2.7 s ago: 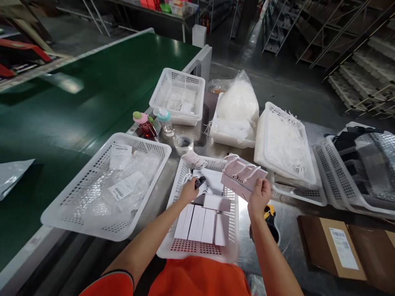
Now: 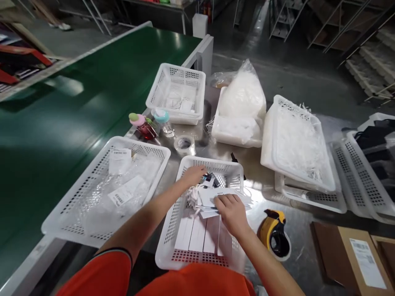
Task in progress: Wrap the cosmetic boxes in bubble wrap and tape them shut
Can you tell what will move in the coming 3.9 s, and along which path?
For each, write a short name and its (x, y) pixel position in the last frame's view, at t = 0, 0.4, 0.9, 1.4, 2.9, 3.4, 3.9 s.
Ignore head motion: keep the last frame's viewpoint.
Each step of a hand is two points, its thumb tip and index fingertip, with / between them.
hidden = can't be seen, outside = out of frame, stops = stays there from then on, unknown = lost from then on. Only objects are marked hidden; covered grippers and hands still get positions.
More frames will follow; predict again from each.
white perforated basket of gift boxes: (204, 215) (204, 215) (204, 215) (204, 215) (204, 215) (208, 216) (221, 190)
bunch of Dior paper gift bags: (219, 201) (252, 231) (273, 236) (275, 232) (182, 210) (204, 229) (204, 229)
bunch of dark cosmetic boxes: (208, 178) (202, 170) (210, 180) (211, 183) (147, 260) (149, 275) (151, 292)
printed paper order slip: (199, 177) (202, 179) (196, 202) (196, 202) (196, 202) hidden hidden
left hand: (200, 177)/(204, 176) (202, 171)/(202, 170) (198, 181)/(202, 179) (203, 186)/(220, 184) (133, 276)/(158, 232) unknown
right hand: (219, 202)/(214, 201) (258, 232)/(258, 229) (276, 234)/(281, 226) (272, 234)/(276, 231) (217, 179)/(217, 166) (236, 230)/(236, 222) (250, 199)/(254, 193)

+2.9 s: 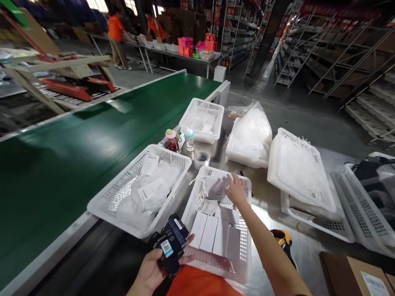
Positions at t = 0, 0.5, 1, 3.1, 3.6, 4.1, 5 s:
white perforated basket of gift boxes: (217, 224) (219, 220) (231, 198) (228, 196) stops
bunch of Dior paper gift bags: (217, 188) (234, 196) stops
bunch of dark cosmetic boxes: (171, 243) (172, 254) (173, 268) outside outside outside outside
right hand: (228, 189)/(229, 178) (242, 239)/(243, 234) (256, 212)/(259, 208) outside/(194, 257) outside/(203, 273) outside outside/(221, 264)

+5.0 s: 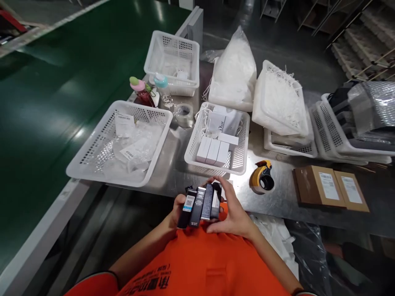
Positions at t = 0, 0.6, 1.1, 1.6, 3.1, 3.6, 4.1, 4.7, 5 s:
bunch of dark cosmetic boxes: (199, 206) (197, 209) (200, 207) hidden (193, 196) (204, 207) (205, 208) (204, 205) (203, 204)
dark cosmetic box with barcode label: (215, 201) (214, 206) (215, 206) hidden (209, 194) (220, 209) (221, 211) (220, 209) (219, 207)
printed paper order slip: hidden hidden hidden hidden (221, 174) (234, 180) stops
left hand: (189, 197)/(218, 184) (183, 200)/(210, 188) (186, 198)/(208, 192) unknown
right hand: (203, 232)/(217, 175) (202, 228)/(213, 179) (204, 221)/(213, 179) (221, 153)/(219, 146) (237, 180)/(241, 178) (248, 156)/(243, 151) (247, 157)/(241, 153) (244, 157)/(239, 153) (242, 157)/(239, 153)

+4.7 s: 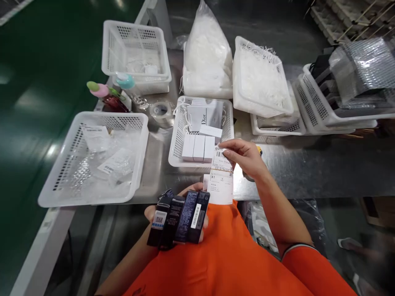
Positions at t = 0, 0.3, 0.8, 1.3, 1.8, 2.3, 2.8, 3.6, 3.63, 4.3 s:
bunch of dark cosmetic boxes: (179, 218) (178, 216) (179, 217) (177, 217) (177, 216) (168, 203) (166, 185) (164, 173) (163, 173) (161, 179)
dark cosmetic box with barcode label: (198, 217) (197, 216) (197, 216) (197, 215) (197, 215) (188, 196) hidden hidden hidden hidden
printed paper order slip: (222, 176) (221, 176) (221, 176) (221, 175) (221, 175) (227, 147) (193, 129) stops
pale pink gift box lid: (210, 182) (210, 182) (210, 182) (210, 182) (210, 182) (210, 182) (210, 182) (208, 183) (207, 183) (197, 185)
left hand: (151, 220)/(202, 185) (153, 216)/(201, 185) (153, 216)/(201, 185) (152, 215)/(201, 186) (153, 214)/(201, 185) (157, 199)/(189, 176) unknown
right hand: (222, 151)/(218, 147) (220, 152)/(218, 148) (220, 152)/(217, 149) (219, 152)/(217, 149) (218, 153)/(217, 149) (236, 134)/(238, 131) (210, 141)/(210, 134) (214, 194)/(211, 175) (214, 194)/(211, 175) (210, 203)/(214, 172)

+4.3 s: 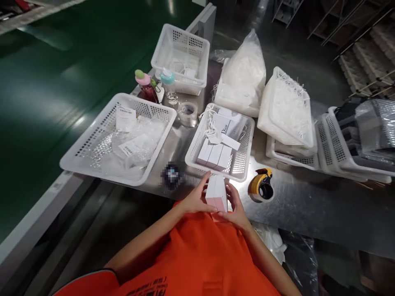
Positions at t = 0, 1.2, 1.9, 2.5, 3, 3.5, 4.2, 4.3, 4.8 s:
pale pink gift box lid: (215, 192) (238, 213) (197, 194) (201, 189) (194, 186) stops
pink gift box base with black foam lining: (221, 200) (244, 213) (259, 202) (231, 196) (220, 195) (218, 194) (221, 195) stops
small black foam cutout: hidden hidden hidden hidden hidden hidden (239, 191) (247, 194) hidden
left hand: (218, 212)/(210, 170) (229, 233)/(240, 179) (196, 212)/(185, 153) (194, 185)/(191, 178) (201, 199)/(204, 183) (212, 202)/(219, 184) (213, 203)/(219, 184) (214, 203)/(219, 184) (215, 191)/(221, 185)
right hand: (219, 213)/(226, 183) (228, 235)/(242, 183) (269, 222)/(279, 190) (239, 201)/(244, 189) (226, 196)/(233, 189) (219, 193)/(217, 193) (240, 194)/(240, 190) (245, 196)/(245, 192) (225, 203)/(224, 192)

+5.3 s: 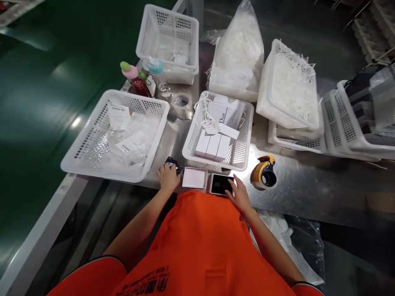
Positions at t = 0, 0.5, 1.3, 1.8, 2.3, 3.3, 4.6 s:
dark cosmetic box with barcode label: hidden (205, 181) (223, 189) stops
left hand: (178, 172)/(177, 166) (204, 185)/(208, 180) (215, 193)/(217, 184) (212, 188)/(218, 176) (213, 183)/(218, 177) (212, 186)/(217, 179) (213, 187)/(217, 180)
right hand: (227, 189)/(227, 180) (219, 186)/(219, 173) (232, 191)/(230, 187) (227, 188)/(224, 184) (225, 189)/(222, 185) (226, 191)/(225, 187) (226, 190)/(226, 188)

